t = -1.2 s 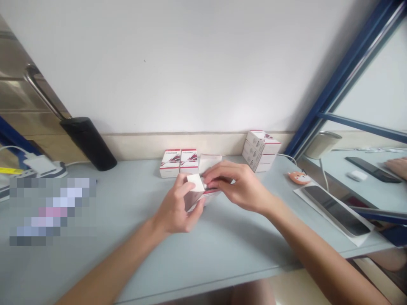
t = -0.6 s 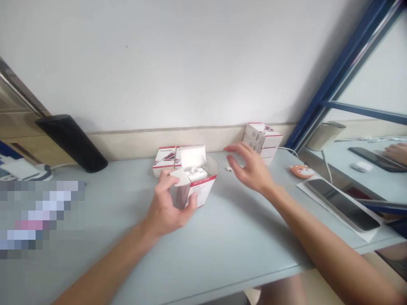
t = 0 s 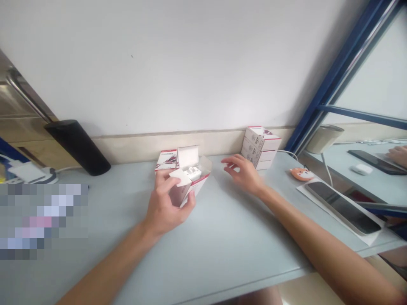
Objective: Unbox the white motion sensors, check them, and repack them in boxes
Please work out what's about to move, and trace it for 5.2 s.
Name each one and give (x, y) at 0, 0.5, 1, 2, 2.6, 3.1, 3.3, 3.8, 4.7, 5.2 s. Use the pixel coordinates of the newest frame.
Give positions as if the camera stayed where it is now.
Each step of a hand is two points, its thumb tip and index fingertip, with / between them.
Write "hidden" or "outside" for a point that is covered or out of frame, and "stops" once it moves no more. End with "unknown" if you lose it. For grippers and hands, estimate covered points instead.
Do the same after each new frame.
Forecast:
white and red sensor box: (191, 180) (195, 180) (200, 184) (200, 184) (199, 182) (193, 183) (192, 181) (192, 184) (201, 189) (202, 193)
small white sensor accessory: (230, 166) (212, 171) (213, 174) (210, 178) (207, 180) hidden hidden hidden hidden hidden
left hand: (189, 191)/(181, 181) (192, 194)/(191, 191) (195, 197)/(194, 199) (196, 198)/(197, 193) (196, 197)/(195, 191) (192, 196)/(189, 189) (192, 197)/(189, 188) (192, 196)/(185, 179) (196, 199)/(194, 182) (198, 198)/(196, 179)
right hand: (227, 169)/(222, 166) (223, 173)/(209, 169) (220, 173)/(213, 174) (226, 175)/(204, 167) (227, 178)/(205, 173) (218, 191)/(203, 176) (215, 193)/(202, 177) (211, 194)/(199, 181) (210, 187)/(207, 178) (215, 183)/(212, 174)

